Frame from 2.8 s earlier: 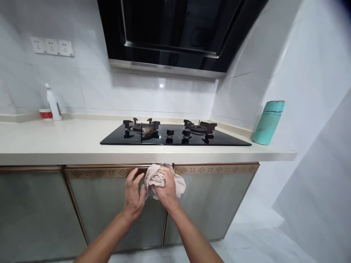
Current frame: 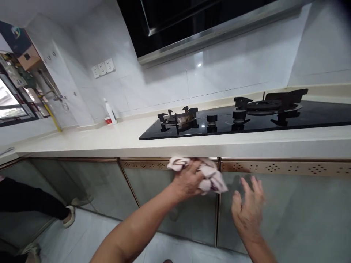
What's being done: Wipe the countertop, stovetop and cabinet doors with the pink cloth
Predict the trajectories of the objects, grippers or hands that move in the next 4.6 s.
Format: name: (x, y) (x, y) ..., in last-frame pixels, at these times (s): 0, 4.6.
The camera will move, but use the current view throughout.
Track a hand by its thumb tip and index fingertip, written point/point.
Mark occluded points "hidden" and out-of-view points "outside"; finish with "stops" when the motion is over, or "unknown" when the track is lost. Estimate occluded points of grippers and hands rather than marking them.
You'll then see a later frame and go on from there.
pink cloth: (200, 175) (112, 172)
left hand: (206, 190)/(208, 170) (122, 173)/(116, 162)

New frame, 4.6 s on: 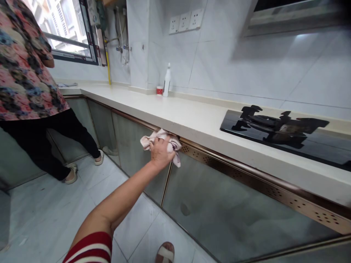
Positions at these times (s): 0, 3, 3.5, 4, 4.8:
pink cloth: (162, 145) (138, 144) (155, 138) (178, 149) (247, 184)
left hand: (172, 151)/(168, 136) (145, 141)/(140, 131) (165, 138)/(153, 123) (189, 156)/(183, 141) (256, 204)/(265, 182)

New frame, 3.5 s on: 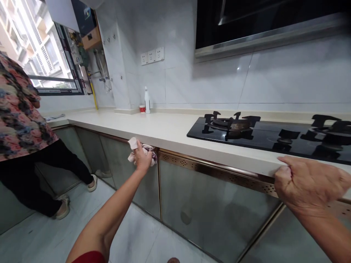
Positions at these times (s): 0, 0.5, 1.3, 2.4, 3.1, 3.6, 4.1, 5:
pink cloth: (141, 153) (161, 159) (218, 177) (274, 216) (349, 239) (237, 151) (334, 167) hidden
left hand: (149, 151)/(137, 140) (171, 164)/(164, 151) (228, 193)/(229, 173) (282, 206)/(271, 189) (257, 189)/(262, 172) (218, 148)/(218, 142) stops
right hand: (282, 168)/(282, 159) (279, 167)/(280, 159) (281, 168)/(280, 159) (310, 205)/(308, 187) (349, 237)/outside (243, 173)/(247, 149) unknown

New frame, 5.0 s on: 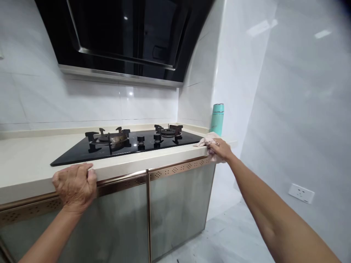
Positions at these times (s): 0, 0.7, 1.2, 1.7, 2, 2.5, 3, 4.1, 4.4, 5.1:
pink cloth: (210, 145) (115, 161) (122, 170) (127, 171) (27, 200) (66, 192) (91, 185) (133, 180) (70, 195) (90, 193)
left hand: (92, 172)/(93, 166) (86, 166)/(86, 160) (140, 177)/(135, 148) (146, 177)/(138, 160) (57, 191)/(50, 172) (90, 182)/(80, 169) (111, 181)/(105, 165) (147, 177)/(142, 159) (88, 194)/(84, 169) (108, 184)/(105, 163)
right hand: (211, 143)/(209, 144) (99, 164)/(107, 160) (139, 149)/(137, 152) unknown

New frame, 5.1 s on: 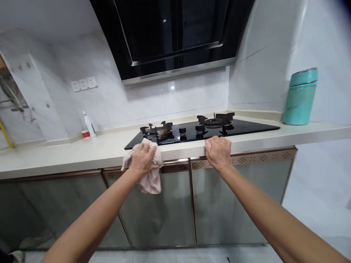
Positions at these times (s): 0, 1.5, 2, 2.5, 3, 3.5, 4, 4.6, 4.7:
pink cloth: (147, 168) (159, 165) (256, 149) (236, 153) (187, 157) (263, 112) (213, 140) (184, 142) (182, 143)
left hand: (158, 164)/(154, 148) (146, 148)/(145, 148) stops
right hand: (207, 141)/(207, 146) (154, 157)/(157, 148) (264, 132)/(261, 132) (228, 132)/(229, 137) (185, 134)/(188, 140) (255, 91)/(259, 99) (198, 132)/(203, 132) (180, 135)/(182, 136) unknown

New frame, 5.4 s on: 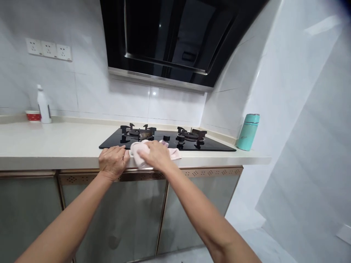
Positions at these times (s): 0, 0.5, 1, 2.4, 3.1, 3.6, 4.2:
pink cloth: (149, 154) (192, 159) (221, 159) (168, 159) (54, 152) (118, 142) (162, 151)
left hand: (127, 150)/(126, 151) (125, 150)/(126, 148) (126, 150)/(126, 149) (171, 164)/(167, 153) (67, 141)/(52, 143) (123, 139)/(118, 136) (174, 155)/(168, 149)
right hand: (140, 151)/(146, 146) (193, 170)/(194, 153) (218, 159)/(219, 151) unknown

